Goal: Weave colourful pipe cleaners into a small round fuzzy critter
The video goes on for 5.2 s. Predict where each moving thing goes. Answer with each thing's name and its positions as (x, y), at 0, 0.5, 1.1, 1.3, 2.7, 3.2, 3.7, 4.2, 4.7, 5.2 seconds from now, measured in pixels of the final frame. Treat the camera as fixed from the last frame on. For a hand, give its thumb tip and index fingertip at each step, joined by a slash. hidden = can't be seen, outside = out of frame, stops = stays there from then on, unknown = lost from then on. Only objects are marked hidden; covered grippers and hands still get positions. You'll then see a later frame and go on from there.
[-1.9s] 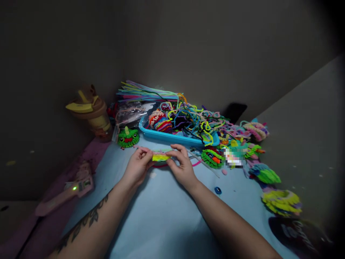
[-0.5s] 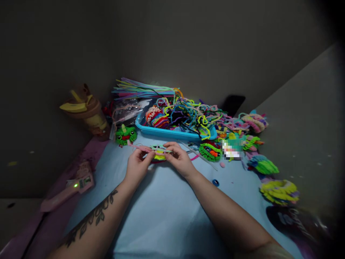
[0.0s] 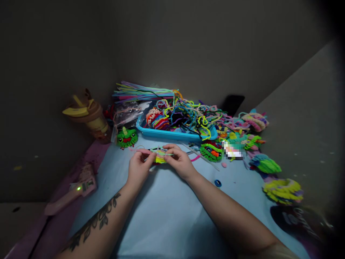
left hand: (156, 153)/(153, 154) (142, 147)/(140, 142) (142, 144)/(140, 141) (142, 144)/(139, 141) (152, 154)/(150, 153) (155, 156)/(149, 153) (153, 154)/(145, 148) (156, 154)/(152, 150) (158, 155)/(154, 151) (153, 153)/(152, 145)

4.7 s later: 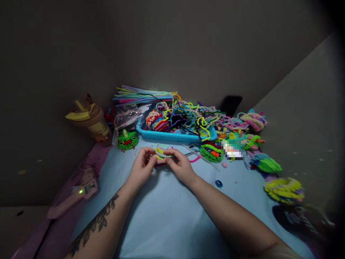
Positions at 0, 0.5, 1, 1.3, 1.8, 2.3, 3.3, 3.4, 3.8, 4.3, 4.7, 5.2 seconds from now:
left hand: (158, 157)/(155, 153) (154, 155)/(152, 147) (153, 156)/(154, 155) (154, 159)/(155, 157) (160, 160)/(152, 154) (158, 159)/(157, 160) (155, 154)/(156, 159) (154, 154)/(155, 159) (153, 154)/(155, 159) (154, 155)/(156, 158) (158, 159)/(161, 158) (154, 154)/(152, 151)

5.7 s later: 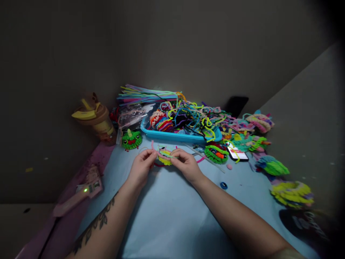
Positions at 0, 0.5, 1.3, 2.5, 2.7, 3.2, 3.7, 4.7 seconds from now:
left hand: (159, 152)/(158, 156) (159, 152)/(157, 158) (162, 155)/(157, 156) (159, 156)/(159, 156) (160, 156)/(160, 155) (163, 159)/(158, 154) stops

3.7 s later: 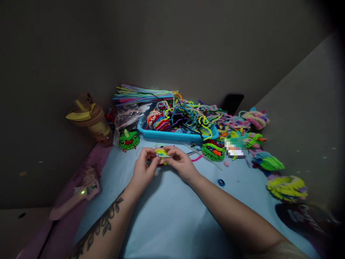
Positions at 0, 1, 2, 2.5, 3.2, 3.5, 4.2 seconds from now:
yellow, mint and pink woven pipe cleaner piece: (162, 155) (162, 153) (161, 153) (165, 148) (164, 157) (164, 154) (164, 161)
left hand: (158, 158)/(155, 155) (160, 158)/(159, 153) (159, 158)/(156, 156) (163, 162)/(162, 168) (160, 158)/(160, 155) (160, 156)/(159, 158) (162, 157)/(160, 159)
right hand: (166, 160)/(168, 156) (168, 158)/(166, 158) (167, 158)/(166, 160) (170, 153)/(170, 156) (168, 155)/(168, 157) (172, 154)/(171, 148) (165, 164)/(165, 159)

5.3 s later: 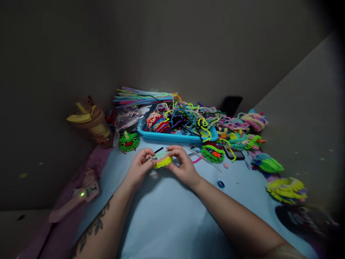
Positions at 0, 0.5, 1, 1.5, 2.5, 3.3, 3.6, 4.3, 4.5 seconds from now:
yellow, mint and pink woven pipe cleaner piece: (163, 160) (164, 160) (164, 164) (166, 152) (162, 159) (163, 162) (162, 160) (161, 157) (161, 156)
left hand: (157, 161)/(153, 156) (162, 160)/(157, 155) (162, 163)/(159, 152) (152, 154)/(151, 153) (157, 158)/(156, 159) (159, 156)/(159, 163) (159, 157)/(158, 163) (156, 156)/(154, 158) (156, 157)/(157, 159)
right hand: (166, 164)/(169, 156) (165, 165)/(163, 161) (163, 165)/(164, 157) (167, 158)/(169, 158) (166, 162)/(166, 162) (165, 165)/(162, 160) (165, 165)/(163, 159) (164, 161)/(164, 162) (164, 162)/(164, 163)

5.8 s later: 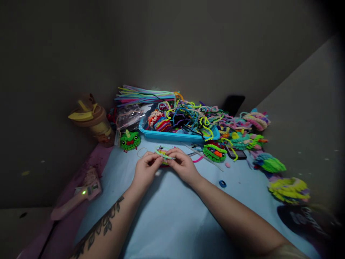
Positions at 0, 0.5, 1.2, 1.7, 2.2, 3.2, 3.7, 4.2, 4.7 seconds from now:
left hand: (163, 158)/(163, 160) (164, 158)/(162, 161) (163, 157)/(160, 160) (165, 159)/(160, 165) (163, 157)/(162, 157) (162, 160)/(158, 166) (161, 156)/(162, 153) (163, 159)/(162, 164) (161, 156)/(161, 156)
right hand: (166, 160)/(166, 161) (167, 159)/(168, 161) (167, 160)/(166, 160) (168, 160)/(168, 161) (170, 157)/(170, 159) (167, 161)/(168, 163) (172, 156)/(172, 159) (169, 160)/(170, 162) (168, 160)/(167, 160)

